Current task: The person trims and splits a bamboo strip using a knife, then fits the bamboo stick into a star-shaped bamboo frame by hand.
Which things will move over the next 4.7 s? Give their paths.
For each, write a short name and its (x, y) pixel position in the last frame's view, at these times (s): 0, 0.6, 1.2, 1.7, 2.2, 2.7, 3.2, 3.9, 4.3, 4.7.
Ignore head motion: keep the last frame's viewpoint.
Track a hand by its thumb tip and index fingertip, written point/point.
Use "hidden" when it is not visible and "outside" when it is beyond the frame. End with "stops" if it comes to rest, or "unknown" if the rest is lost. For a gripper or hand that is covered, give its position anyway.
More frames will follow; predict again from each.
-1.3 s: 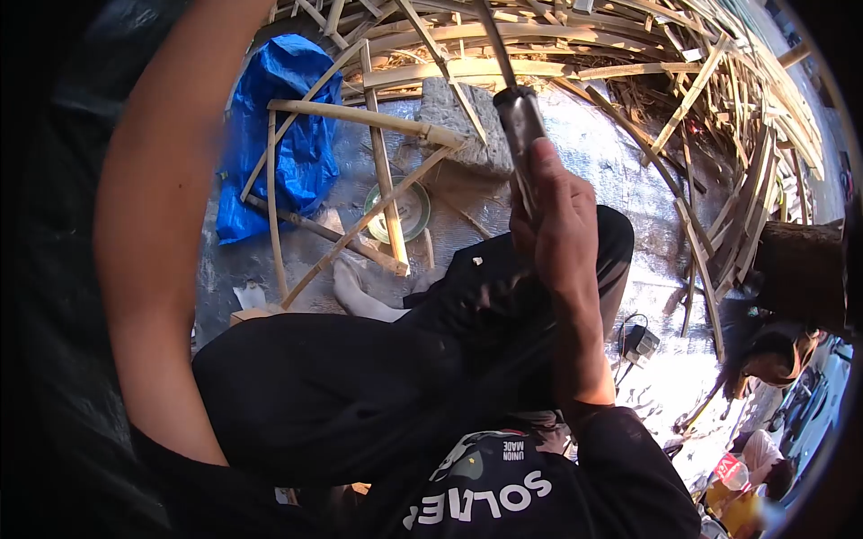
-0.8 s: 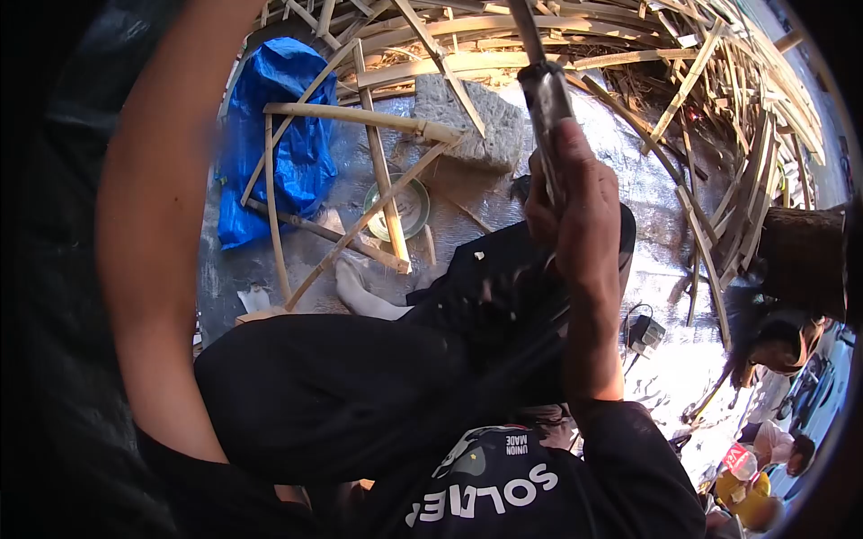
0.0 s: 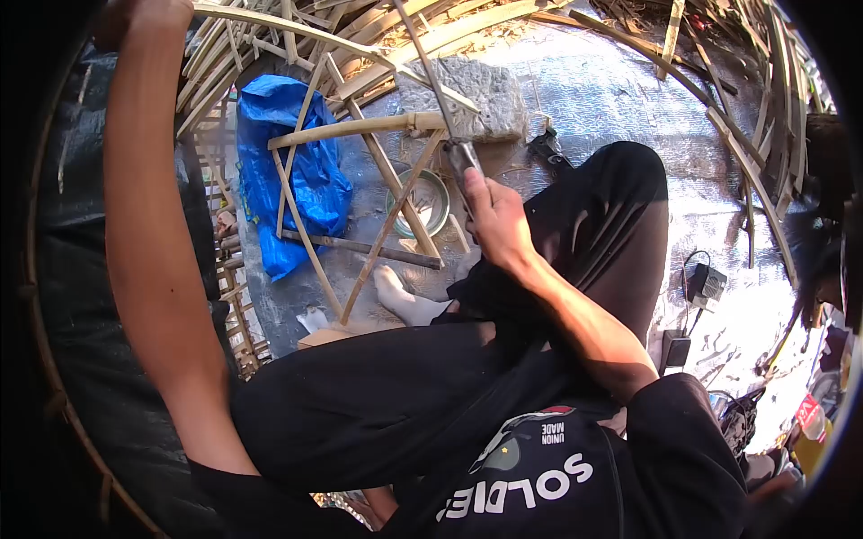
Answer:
long knife with metal handle: (445, 110) (418, 116) (437, 113) (474, 120) (484, 109) (475, 104) (474, 110) (425, 117) (491, 115) (484, 95)
flat bamboo strip: (321, 36) (309, 52) (309, 54) (301, 53) (297, 52) (310, 33) (293, 41) (294, 32) (293, 21) (298, 12)
right hand: (469, 172)/(472, 207) (448, 175)/(457, 208) (464, 173)/(470, 208) (490, 182)/(491, 200) (499, 164)/(496, 191) (506, 170)/(492, 203) (498, 175)/(488, 212) (473, 190)/(469, 229) (516, 168)/(508, 211) unknown

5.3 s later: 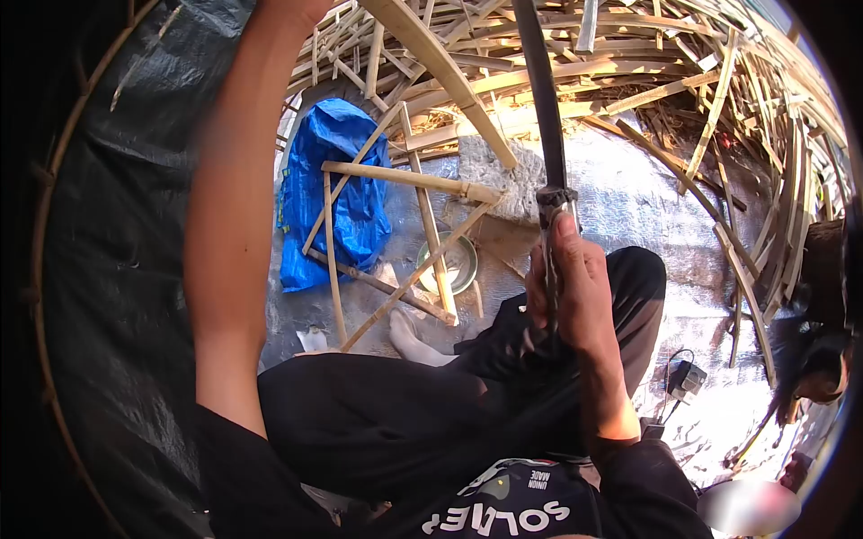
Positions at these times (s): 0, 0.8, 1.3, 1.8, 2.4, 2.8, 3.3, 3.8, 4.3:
long knife with metal handle: (552, 148) (501, 157) (507, 158) (462, 222) (476, 220) (687, 141) (777, 168) outside (498, 58)
flat bamboo strip: (434, 57) (396, 32) (376, 119) (410, 345) (415, 361) (409, 41) (457, 7) (480, 22) (461, 19)
right hand: (565, 212)/(540, 280) (526, 230)/(522, 286) (525, 237)/(517, 296) (465, 274)/(458, 315) (480, 261)/(473, 304) (696, 332)/(604, 419) (702, 506)/outside (694, 474)/(522, 492) (553, 239)/(507, 329)

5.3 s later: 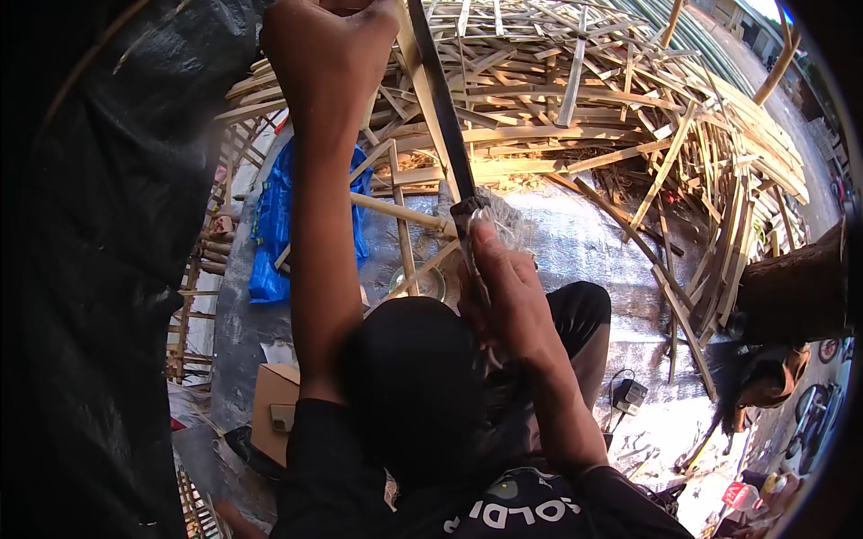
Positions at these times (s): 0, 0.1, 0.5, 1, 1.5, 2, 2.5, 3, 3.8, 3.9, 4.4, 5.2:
long knife with metal handle: (457, 162) (449, 167) (480, 245) (477, 254) (490, 259) (511, 253) (530, 276) (510, 261) (490, 215) (474, 213) (490, 221) (489, 201)
flat bamboo strip: (422, 88) (416, 91) (420, 95) (393, 102) (395, 88) (396, 123) (393, 105) (410, 109) (401, 112) (402, 113) (390, 117) (411, 124)
left hand: outside outside outside (324, 11)/(301, 6) outside (356, 30)/(373, 11) outside outside outside (337, 2)/outside (314, 10)/outside (308, 6)/outside
right hand: (494, 221)/(474, 299) (476, 225)/(467, 299) (494, 283)/(494, 318) (486, 295)/(488, 317) (504, 295)/(502, 328) (528, 304)/(527, 338) (561, 365)/(555, 396) (544, 335)/(544, 363) (504, 265)/(504, 313) (493, 264)/(496, 311) (503, 265)/(495, 314) (503, 236)/(508, 292)

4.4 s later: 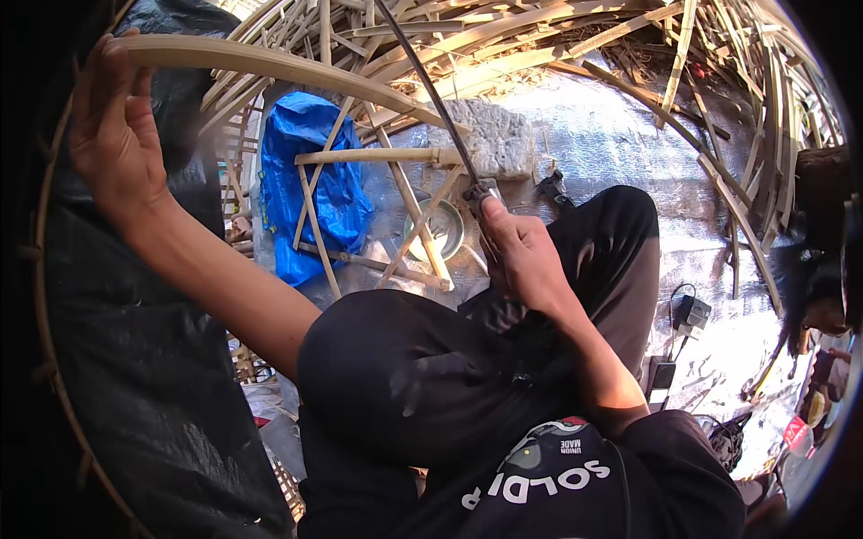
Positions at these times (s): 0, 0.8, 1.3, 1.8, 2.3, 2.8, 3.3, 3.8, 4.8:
long knife with metal handle: (460, 146) (439, 124) (410, 123) (464, 148) (446, 133) (440, 146) (429, 142) (400, 159) (435, 10)
flat bamboo strip: (307, 71) (329, 75) (338, 92) (287, 104) (315, 98) (272, 91) (277, 105) (298, 107) (253, 6)
left hand: (114, 67)/(111, 45) (111, 66)/(109, 43) (104, 96)/(102, 72) (102, 126)/(109, 95) (83, 87)/(136, 86) unknown
right hand: (490, 200)/(500, 261) (472, 166)/(503, 236) (442, 169)/(483, 240) (495, 188)/(515, 244) (484, 181)/(487, 245) (473, 185)/(492, 240) (455, 189)/(473, 252) (442, 203)/(466, 247) (545, 135)/(488, 286)

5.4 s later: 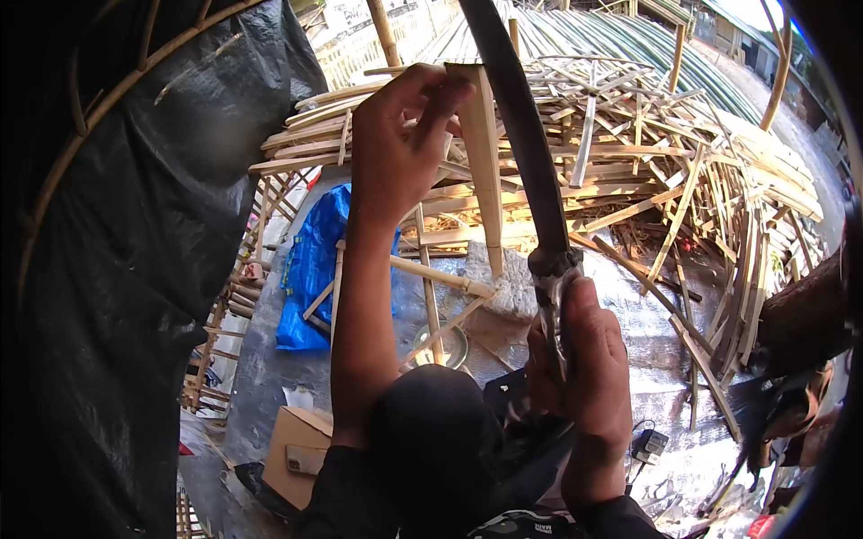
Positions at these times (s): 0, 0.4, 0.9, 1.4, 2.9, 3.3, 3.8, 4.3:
long knife with metal handle: (543, 202) (511, 244) (565, 218) (530, 174) (534, 159) (529, 156) (517, 159) (530, 153)
flat bamboo strip: (485, 164) (453, 163) (464, 157) (464, 160) (466, 163) (460, 168) stops
left hand: (470, 89)/(467, 90) (430, 72)/(429, 74) (442, 75)/(443, 77) (451, 80)/(448, 79) (463, 84)/(463, 83) (458, 83)/(456, 85) (449, 90)/(448, 88) (451, 93)/(437, 67)
right hand: (574, 278)/(540, 360) (541, 313)/(533, 372) (581, 296)/(550, 345) (546, 306)/(541, 283) (593, 240)/(530, 270) (578, 249)/(526, 269) (563, 247)/(524, 259) (561, 250)/(529, 249)

